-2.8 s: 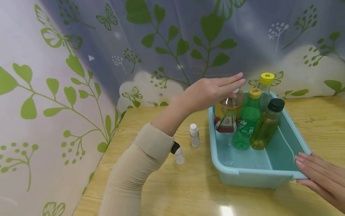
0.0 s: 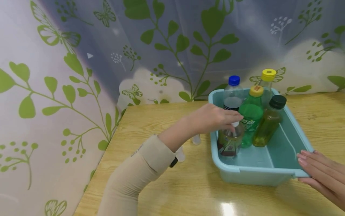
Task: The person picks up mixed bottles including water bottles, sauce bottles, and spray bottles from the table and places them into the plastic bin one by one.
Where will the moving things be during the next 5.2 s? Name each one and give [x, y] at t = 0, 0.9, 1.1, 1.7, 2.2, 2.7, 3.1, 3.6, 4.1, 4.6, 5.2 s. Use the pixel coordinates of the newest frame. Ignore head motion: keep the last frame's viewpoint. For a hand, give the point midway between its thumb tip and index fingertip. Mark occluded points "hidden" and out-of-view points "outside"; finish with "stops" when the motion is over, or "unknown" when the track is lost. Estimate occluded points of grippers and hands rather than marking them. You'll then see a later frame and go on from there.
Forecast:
left hand: [235, 126] [232, 127] [229, 129] [215, 133] [201, 137] [189, 144] [184, 146] [180, 145] [179, 147] [181, 147] [181, 145]

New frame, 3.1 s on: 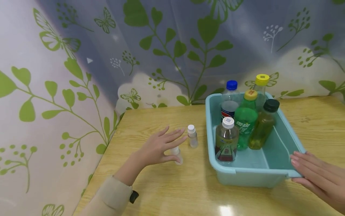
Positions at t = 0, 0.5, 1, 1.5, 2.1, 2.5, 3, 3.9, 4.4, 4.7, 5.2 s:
small clear bottle with white cap: [177, 155] [177, 155] [177, 155] [177, 154] [177, 154] [177, 154] [177, 150] [174, 140] [180, 133] [186, 132] [205, 139]
left hand: [182, 148] [178, 147] [177, 149] [179, 150] [179, 147] [179, 147] [178, 143] [175, 134] [183, 129] [190, 127] [209, 130]

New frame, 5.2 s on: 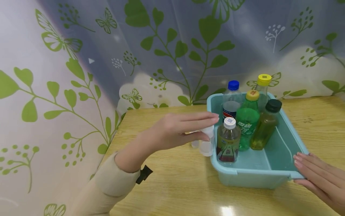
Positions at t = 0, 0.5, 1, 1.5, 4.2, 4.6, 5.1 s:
small clear bottle with white cap: [206, 140] [229, 134] [259, 124] [263, 125] [266, 152] stops
left hand: [210, 131] [240, 124] [271, 115] [272, 120] [266, 144] [270, 142] [282, 140]

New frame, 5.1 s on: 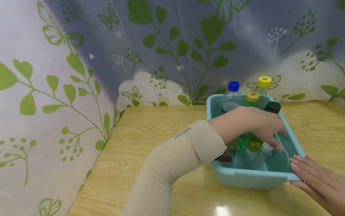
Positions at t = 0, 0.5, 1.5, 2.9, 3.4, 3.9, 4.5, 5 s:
left hand: [280, 142] [287, 150] [246, 127] [203, 125] [199, 130] [195, 137] [192, 133] [194, 132]

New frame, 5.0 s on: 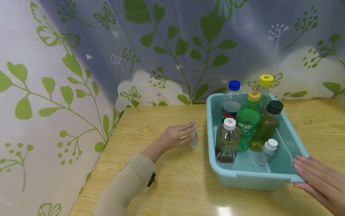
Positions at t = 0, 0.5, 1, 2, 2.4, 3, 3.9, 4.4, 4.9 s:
small clear bottle with white cap: [193, 137] [194, 137] [194, 138] [194, 137] [192, 135] [188, 133] [191, 118] [200, 119] [218, 126]
left hand: [194, 132] [194, 130] [194, 129] [195, 130] [192, 128] [190, 127] [190, 112] [199, 112] [222, 114]

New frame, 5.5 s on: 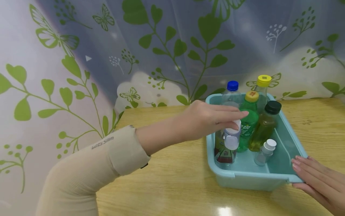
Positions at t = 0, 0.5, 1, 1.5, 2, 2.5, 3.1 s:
small clear bottle with white cap: [232, 134] [234, 138] [246, 137] [254, 137] [252, 144] [250, 153] [249, 153]
left hand: [239, 122] [242, 131] [251, 130] [256, 128] [254, 134] [256, 145] [256, 144]

